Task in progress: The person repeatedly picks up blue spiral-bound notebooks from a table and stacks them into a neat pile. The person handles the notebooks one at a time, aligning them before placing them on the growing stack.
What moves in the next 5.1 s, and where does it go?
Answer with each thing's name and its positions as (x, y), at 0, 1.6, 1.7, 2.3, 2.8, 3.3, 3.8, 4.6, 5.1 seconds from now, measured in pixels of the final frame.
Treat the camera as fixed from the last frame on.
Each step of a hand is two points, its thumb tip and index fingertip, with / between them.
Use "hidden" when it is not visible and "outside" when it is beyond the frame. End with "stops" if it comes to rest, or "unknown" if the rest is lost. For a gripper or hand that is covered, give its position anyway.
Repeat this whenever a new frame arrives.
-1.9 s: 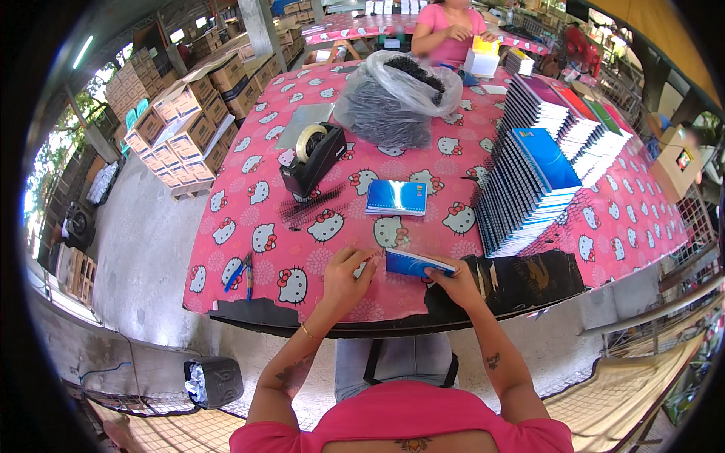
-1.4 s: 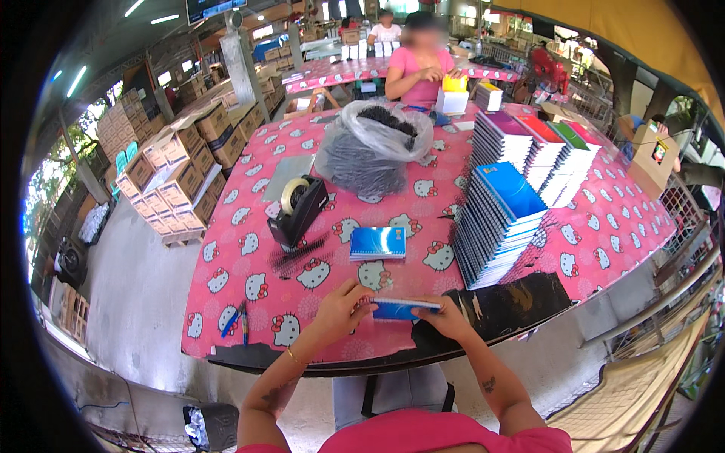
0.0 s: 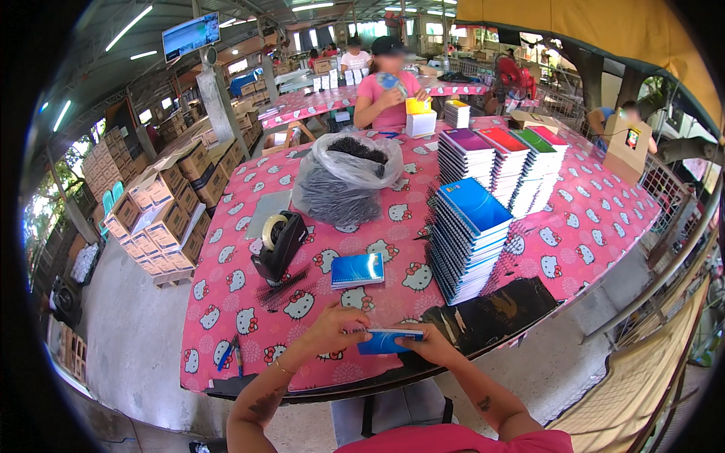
blue notebook: (387, 341) (384, 338) (386, 337) (372, 326) (376, 334) (375, 333) (377, 335) (443, 183) (474, 202)
black spiral binding coil: (376, 330) (384, 331) (386, 331) (366, 318) (370, 322) (375, 325) (384, 327) (423, 205) hidden
left hand: (367, 340)/(368, 326) (387, 347)/(371, 316) (385, 347)/(372, 318) (403, 357)/(382, 321) (406, 362)/(389, 326) (392, 337)/(389, 319) (392, 336)/(392, 325) (427, 227)/(439, 208) (403, 244)/(407, 227)
right hand: (397, 342)/(391, 331) (382, 343)/(376, 329) (383, 343)/(377, 330) (384, 336)/(378, 328) (392, 341)/(384, 332) (386, 343)/(382, 332) (407, 330)/(403, 325) (502, 241)/(527, 211) (539, 240)/(550, 216)

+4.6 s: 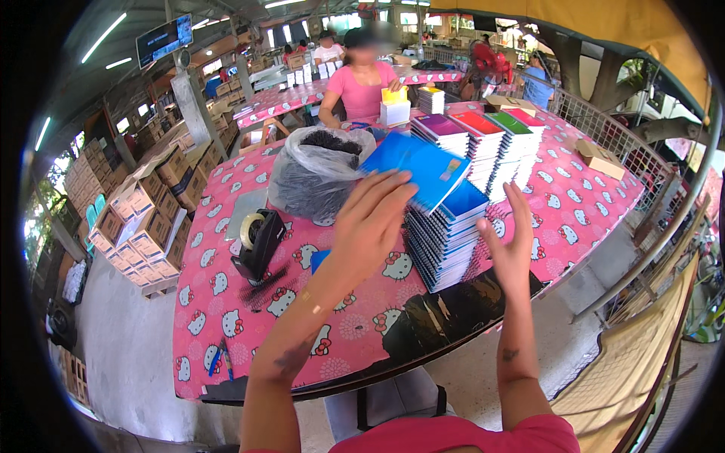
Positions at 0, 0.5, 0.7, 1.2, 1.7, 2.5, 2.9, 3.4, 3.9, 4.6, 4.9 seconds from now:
blue notebook: (416, 169) (449, 187) stops
blue notebook: (321, 260) (321, 260) (337, 262) (380, 311) (376, 312) (377, 317) (373, 317) (373, 317) (375, 322) (380, 314) (382, 316)
black spiral binding coil: hidden hidden hidden hidden (266, 284) (308, 315) (321, 331) (326, 326) (339, 318) (357, 295) (368, 300)
left hand: (401, 215)/(412, 194) (381, 233)/(384, 216) (337, 282)/(338, 268) (366, 315)/(369, 295) (284, 290)/(278, 281) (324, 312)/(319, 301) (331, 327)/(329, 314) (332, 321)/(332, 312) (348, 323)/(346, 309) (374, 329)/(348, 297) (380, 337)/(356, 301)
right hand: (481, 225)/(505, 193) (519, 222)/(529, 197) (507, 282)/(507, 265) (387, 315)/(390, 299) (388, 317)/(383, 306) (389, 323)/(382, 312) (386, 325)/(379, 311) (386, 321)/(379, 311) (389, 324)/(382, 314) (385, 317)/(380, 304) (386, 321)/(381, 307)

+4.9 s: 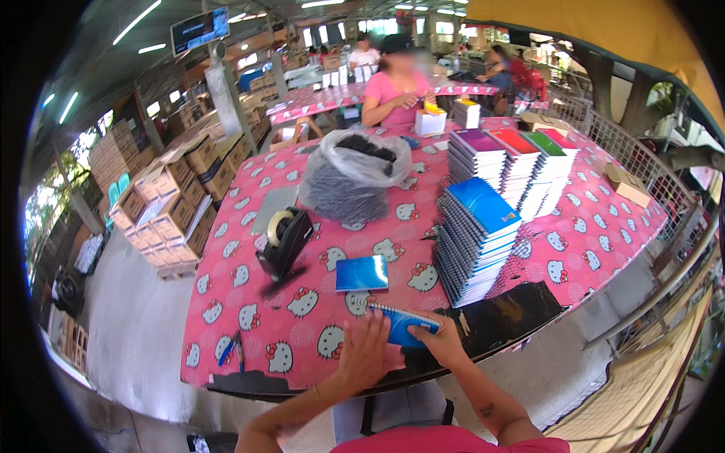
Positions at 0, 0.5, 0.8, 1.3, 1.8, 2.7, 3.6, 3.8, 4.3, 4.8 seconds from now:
blue notebook: (404, 327) (402, 330) (398, 341) (399, 341) (396, 327) (395, 332) (393, 330) (391, 329) (392, 333) (393, 338)
black spiral binding coil: (391, 309) (398, 318) (394, 329) (394, 328) (391, 315) (395, 327) stops
left hand: (398, 347)/(379, 310) (401, 337)/(384, 304) (386, 334)/(389, 322) (404, 359)/(389, 324) (406, 349)/(387, 306) (400, 337)/(398, 318) (403, 332)/(401, 320) stops
right hand: (406, 332)/(403, 318) (402, 337)/(397, 324) (405, 342)/(399, 328) (402, 341)/(398, 326) (399, 337)/(398, 313) (399, 342)/(394, 329) (395, 338)/(393, 333) (398, 338)/(396, 328) (419, 328)/(420, 324) (419, 331)/(419, 327)

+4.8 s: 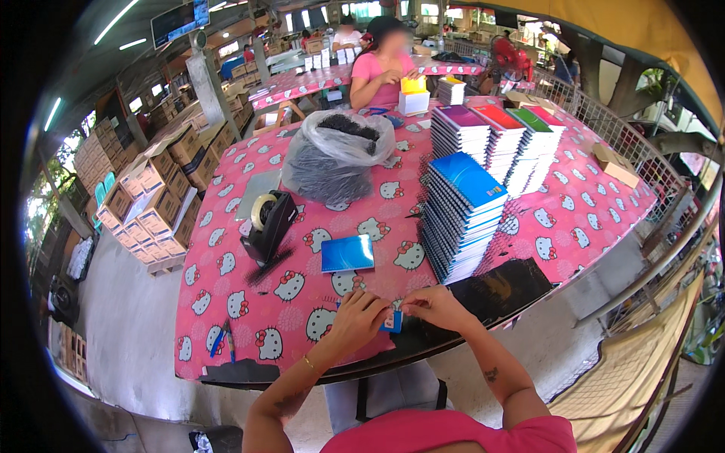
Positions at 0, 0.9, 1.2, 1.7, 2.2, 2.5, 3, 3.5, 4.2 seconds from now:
blue notebook: (379, 318) (470, 165) (471, 174) (460, 175) stops
blue notebook: (347, 253) (347, 253) (347, 253) (341, 257) (376, 306) stops
black spiral binding coil: (385, 305) (441, 184) (450, 183) hidden hidden hidden hidden hidden hidden
black spiral binding coil: hidden hidden hidden hidden hidden hidden hidden (262, 269) (307, 293)
left hand: (388, 315)/(387, 305) (453, 142)/(458, 124) (436, 147)/(433, 132) (346, 276)/(344, 264) (361, 300)/(346, 278) (280, 267)/(275, 255) (294, 281)/(289, 270) (283, 271)/(277, 269) (315, 298)/(313, 295)
right hand: (405, 311)/(405, 306) (482, 177)/(483, 140) (482, 177)/(488, 162) (447, 226)/(448, 196) (391, 308)/(393, 289) (390, 308)/(391, 299) (392, 308)/(394, 293) (392, 309)/(392, 291) (391, 315)/(387, 305)

